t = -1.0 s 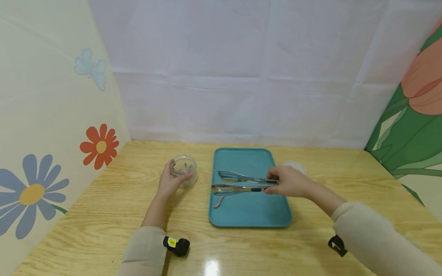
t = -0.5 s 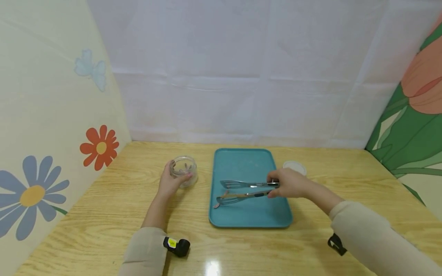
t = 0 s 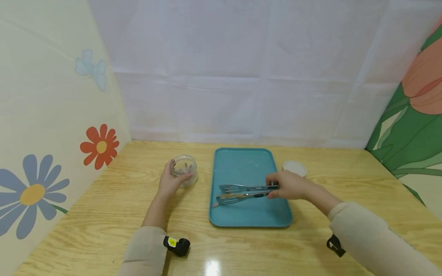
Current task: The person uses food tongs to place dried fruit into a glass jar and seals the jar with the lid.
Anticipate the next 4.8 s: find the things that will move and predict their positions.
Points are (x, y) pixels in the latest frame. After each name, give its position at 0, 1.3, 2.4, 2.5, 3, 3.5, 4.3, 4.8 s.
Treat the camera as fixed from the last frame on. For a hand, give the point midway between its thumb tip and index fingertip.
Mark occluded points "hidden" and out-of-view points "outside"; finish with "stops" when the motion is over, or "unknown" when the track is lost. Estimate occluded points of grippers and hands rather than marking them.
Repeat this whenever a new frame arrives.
metal food tongs: (253, 192) (262, 186) (229, 155) (224, 154) (214, 156) (210, 162) (213, 165) (213, 161)
pink dried fruit strip: (220, 200) (230, 186) (200, 151) (195, 149) (186, 148) (183, 155) (184, 159) hidden
right hand: (260, 194) (273, 191) (238, 165) (234, 165) (221, 166) (217, 172) stops

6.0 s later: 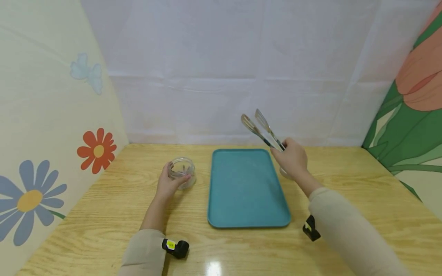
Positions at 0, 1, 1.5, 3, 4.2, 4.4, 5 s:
metal food tongs: (267, 136) (319, 155) (326, 163) (328, 175) (327, 174) stops
right hand: (269, 149) (319, 169) (325, 178) (327, 189) (319, 179) (311, 164) (291, 163)

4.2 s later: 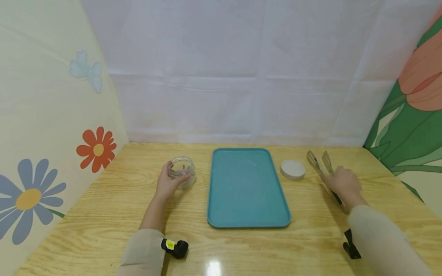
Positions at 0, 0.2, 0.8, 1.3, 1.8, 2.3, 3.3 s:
clear glass jar: hidden hidden hidden (183, 172) (183, 172) (182, 172) (207, 158)
white round jar lid: (293, 169) (293, 169) (293, 169) (291, 168) (291, 168) (294, 173) (287, 139)
right hand: (320, 179) (312, 164) (291, 163) (285, 171) (284, 172) (287, 179) (281, 145)

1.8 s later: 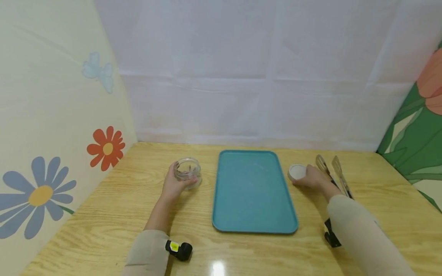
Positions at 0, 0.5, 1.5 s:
clear glass jar: (189, 172) (188, 172) (212, 160)
white round jar lid: (298, 172) (301, 178) (294, 142)
left hand: (179, 170) (179, 170) (204, 155)
right hand: (292, 176) (294, 183) (288, 149)

